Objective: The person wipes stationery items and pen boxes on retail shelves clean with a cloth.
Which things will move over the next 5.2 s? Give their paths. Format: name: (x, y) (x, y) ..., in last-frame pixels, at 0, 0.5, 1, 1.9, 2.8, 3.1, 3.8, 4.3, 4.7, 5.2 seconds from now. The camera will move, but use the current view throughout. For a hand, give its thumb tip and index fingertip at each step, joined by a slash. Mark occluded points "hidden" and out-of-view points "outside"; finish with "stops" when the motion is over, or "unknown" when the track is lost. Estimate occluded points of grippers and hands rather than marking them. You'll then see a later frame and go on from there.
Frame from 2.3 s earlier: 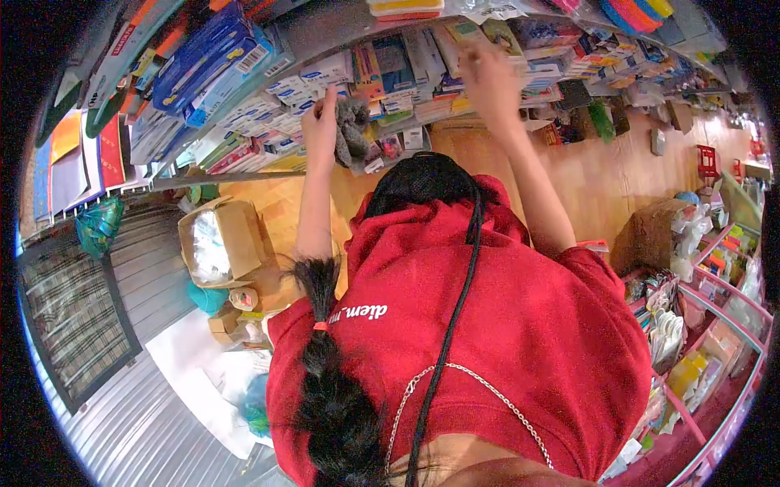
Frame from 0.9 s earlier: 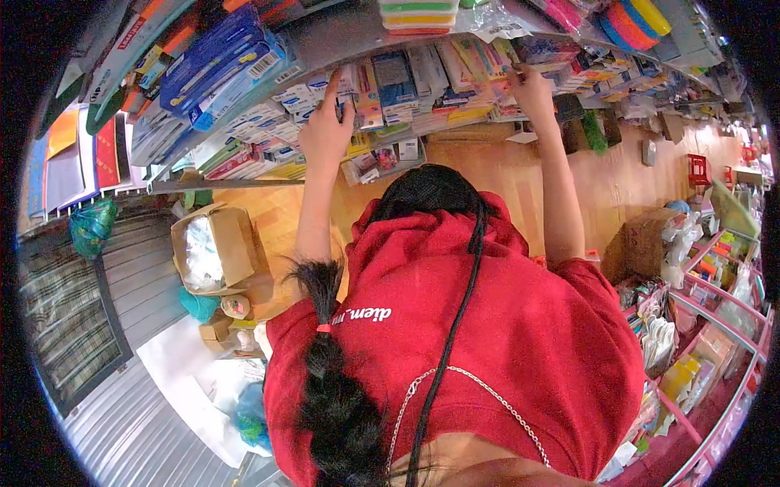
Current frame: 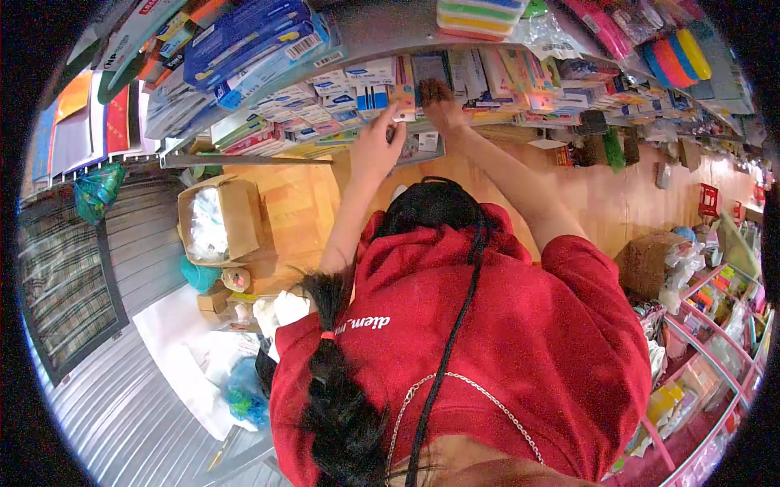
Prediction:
grey cloth: (391, 131) (408, 133) (407, 131) (408, 130) (550, 195) (535, 115) (590, 138) (568, 148) (496, 129) (465, 114)
light blue pen box: (430, 73) (429, 83) (431, 87) (478, 149) (510, 140) (537, 176) (557, 161) (542, 203) (524, 179) (510, 178)
left hand: (403, 126)/(396, 104) (418, 129)/(410, 109) (412, 127)/(402, 106) (417, 122)/(402, 112) (568, 228)/(593, 201) (541, 144)/(555, 104) (587, 179)/(594, 134) (553, 184)/(548, 117) (503, 146)/(472, 114) (487, 136)/(469, 106)
right hand: (439, 100)/(426, 84) (433, 124)/(427, 97) (438, 117)/(425, 95) (495, 172)/(493, 146) (588, 174)/(541, 154) (567, 171)/(522, 150) (573, 174)/(540, 154) (577, 185)/(537, 181) (561, 174)/(506, 169) (541, 175)/(507, 160)

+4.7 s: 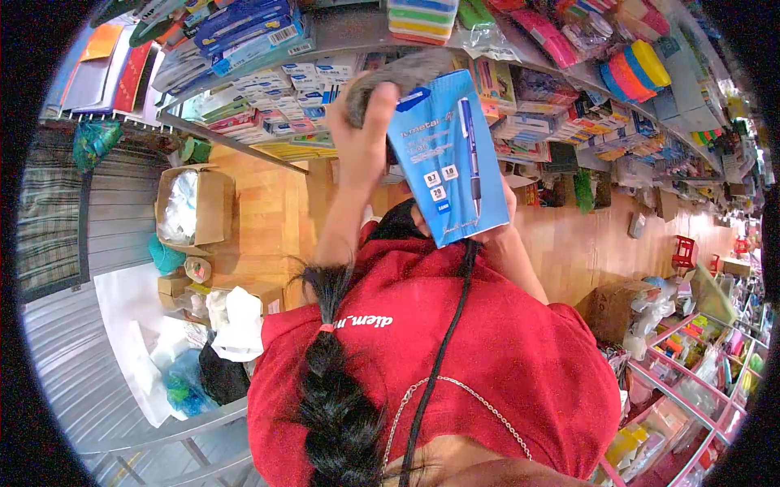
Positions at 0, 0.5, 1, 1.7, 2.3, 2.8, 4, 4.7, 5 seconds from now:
grey cloth: (396, 80) (375, 72) (419, 91) (367, 62) (402, 107) (440, 129) (412, 177) (466, 214) (431, 165)
light blue pen box: (448, 156) (429, 147) (473, 89) (409, 121) (450, 107) (496, 102) (464, 157) (497, 148) (477, 173)
left hand: (394, 87)/(383, 74) (388, 86)/(383, 70) (420, 125)/(410, 78) (363, 49)/(383, 47) (403, 100)/(405, 77) (433, 129)/(430, 108) (420, 121)/(438, 116) (457, 206)/(461, 174) (439, 126)/(444, 112)
right hand: (491, 160)/(440, 157) (463, 150)/(437, 142) (483, 91)/(485, 81) (414, 125)/(448, 91) (455, 109)/(487, 87) (506, 108)/(524, 91) (481, 161)/(491, 126) (514, 153)/(490, 130) (500, 167)/(459, 148)

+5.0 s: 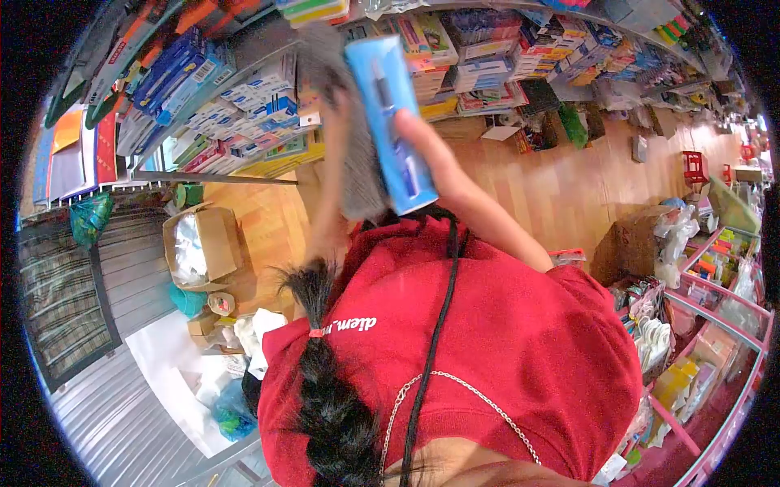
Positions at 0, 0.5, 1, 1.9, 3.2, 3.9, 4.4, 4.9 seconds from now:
grey cloth: (350, 134) (363, 139) (361, 141) (333, 125) (384, 157) (321, 122) (261, 139) (199, 108)
light blue pen box: (392, 124) (401, 120) (402, 117) (398, 143) (421, 107) (361, 67) (293, 81) (278, 132)
left hand: (335, 94)/(352, 80) (369, 113)/(376, 91) (366, 124)/(370, 95) (341, 76)/(326, 41) (388, 154)/(372, 119) (302, 138)/(320, 118) (251, 144)/(250, 123) (194, 108)/(178, 74)
right hand: (405, 107)/(373, 108) (407, 110)/(388, 103) (412, 101)/(379, 112) (408, 121)/(374, 148) (435, 109)/(457, 58) (353, 65)/(373, 22) (282, 66)/(291, 52) (250, 123)/(250, 134)

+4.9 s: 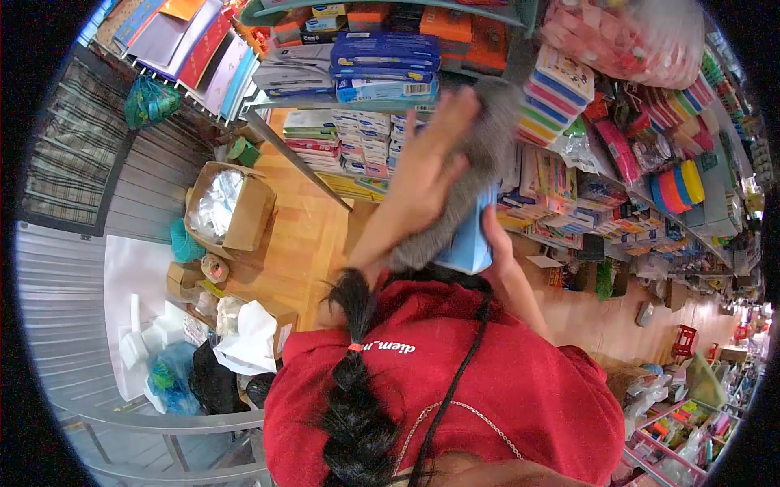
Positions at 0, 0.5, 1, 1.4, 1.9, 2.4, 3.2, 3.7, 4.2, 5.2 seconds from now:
grey cloth: (473, 164) (444, 159) (280, 146) (274, 152) (314, 137) (334, 137) (592, 291) (622, 305) (625, 293) (549, 154)
light blue pen box: (469, 213) (455, 143) (379, 100) (390, 32) (377, 32) (377, 24) stops
slim yellow stationery pack: hidden hidden hidden hidden hidden hidden (567, 182) (563, 186) (580, 243) (525, 213)
left hand: (469, 160)/(469, 106) (424, 171)/(431, 122) (260, 141)/(261, 130) (256, 144)/(257, 133) (293, 130)/(292, 119) (306, 129)/(314, 109) (574, 198)/(554, 182) (567, 205)/(549, 179) (573, 237)/(585, 243) (529, 208)/(529, 214)
right hand: (485, 207)/(448, 198) (472, 185)/(448, 167) (381, 148)/(389, 65) (396, 47)/(371, 4) (394, 46)/(392, 2) (375, 75)/(381, 10) (616, 291)/(614, 279) (643, 302)/(639, 290) (647, 291)/(643, 276) (560, 168)/(566, 129)

